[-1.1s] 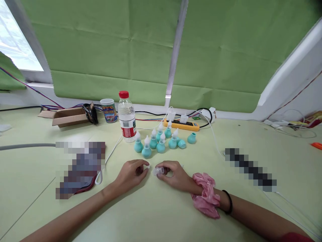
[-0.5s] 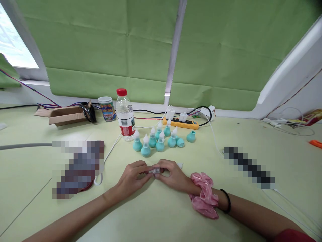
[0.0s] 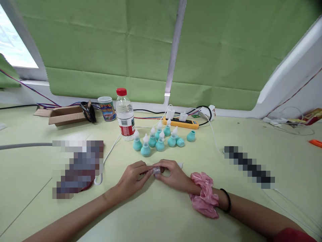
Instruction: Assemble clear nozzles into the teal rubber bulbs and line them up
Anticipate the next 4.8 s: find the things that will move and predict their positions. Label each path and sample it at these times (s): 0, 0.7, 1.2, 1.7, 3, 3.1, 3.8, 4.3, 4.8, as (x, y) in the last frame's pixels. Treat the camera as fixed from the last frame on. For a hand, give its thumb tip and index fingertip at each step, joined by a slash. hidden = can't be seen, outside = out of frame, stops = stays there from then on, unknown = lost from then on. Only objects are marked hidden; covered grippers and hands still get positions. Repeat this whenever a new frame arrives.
clear plastic nozzle tube: (156, 171) (157, 172) (157, 173) (157, 174) (150, 171) (150, 172) (150, 172) (150, 169) (147, 164)
teal rubber bulb: (191, 137) (191, 137) (191, 137) (191, 137) (191, 137) (191, 137) (191, 137) (195, 137) (201, 134)
teal bulb with nozzle: (181, 143) (181, 143) (181, 143) (181, 143) (181, 143) (181, 142) (182, 136) (183, 139) (183, 139)
left hand: (151, 171)/(156, 169) (152, 173)/(156, 170) (150, 175)/(155, 170) (150, 177)/(154, 174) (156, 174)/(157, 172) (156, 175)/(157, 172) (156, 176)/(157, 174) (154, 168)/(158, 165) (152, 163)/(155, 160)
right hand: (156, 175)/(151, 168) (157, 177)/(155, 171) (155, 178)/(155, 172) (155, 178)/(154, 173) (183, 139)/(185, 139) (181, 141)/(182, 138) (181, 142)/(185, 141) (188, 143)/(192, 140) (199, 136)/(203, 130)

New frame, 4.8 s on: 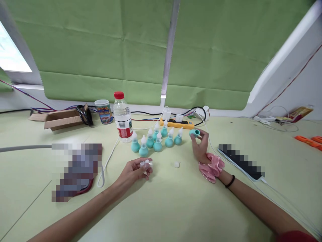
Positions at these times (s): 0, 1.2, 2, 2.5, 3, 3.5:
clear plastic nozzle tube: (145, 164) (150, 167) (179, 147) (178, 158) (162, 163) (164, 163)
teal rubber bulb: (194, 134) (163, 169) (197, 156) (190, 160) (172, 166) (180, 167)
white nozzle tip: (177, 164) (177, 164) (177, 164) (165, 159) (156, 158) (159, 156)
left hand: (150, 164)/(153, 161) (152, 169)/(153, 176) (166, 145)/(173, 142) (168, 161)/(167, 157) (158, 159)/(162, 159) (159, 154)/(165, 159)
right hand: (194, 136)/(198, 130) (160, 173)/(157, 168) (182, 152)/(178, 157) (176, 162)/(177, 162) (165, 169)/(163, 167) (167, 163)/(165, 170)

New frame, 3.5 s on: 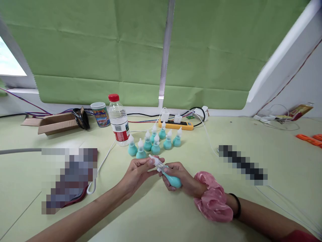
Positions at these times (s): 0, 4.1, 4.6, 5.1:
teal rubber bulb: (173, 180) (192, 147) stops
white nozzle tip: (155, 161) (196, 137) stops

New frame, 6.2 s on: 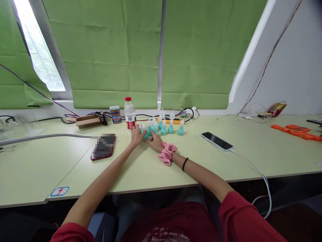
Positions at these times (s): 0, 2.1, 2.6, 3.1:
left hand: (145, 131)/(142, 126) (161, 150)/(170, 143) (179, 155)/(179, 157) (169, 146)/(171, 140)

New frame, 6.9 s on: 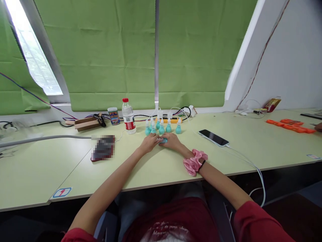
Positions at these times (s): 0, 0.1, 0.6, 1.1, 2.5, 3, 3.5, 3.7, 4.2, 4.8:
white nozzle tip: (152, 140) (151, 140) (146, 143) stops
left hand: (162, 139)/(160, 141) (162, 139)/(158, 141) (159, 136)/(155, 140) (161, 137)/(154, 142) (151, 139)/(151, 137) (151, 139)/(151, 138) (149, 138)/(149, 136) (150, 139)/(150, 137) (153, 139)/(153, 138) (155, 143)/(158, 139)

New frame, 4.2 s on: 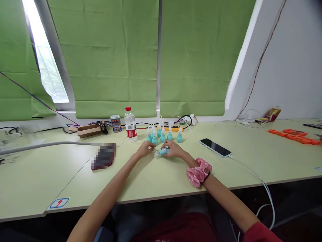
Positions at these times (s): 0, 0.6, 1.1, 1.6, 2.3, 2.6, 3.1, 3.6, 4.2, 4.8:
small white valve insert: (151, 147) (153, 149) (151, 139) (148, 137) (148, 138) (147, 141) (150, 151) hidden hidden hidden
left hand: (155, 147)/(155, 147) (156, 152)/(159, 148) (149, 136)/(151, 136) (147, 134)/(149, 135) (147, 134)/(151, 136) (147, 135)/(150, 137) (146, 140)/(147, 139) (158, 149)/(158, 145) (160, 152)/(163, 148) (160, 151)/(160, 155)

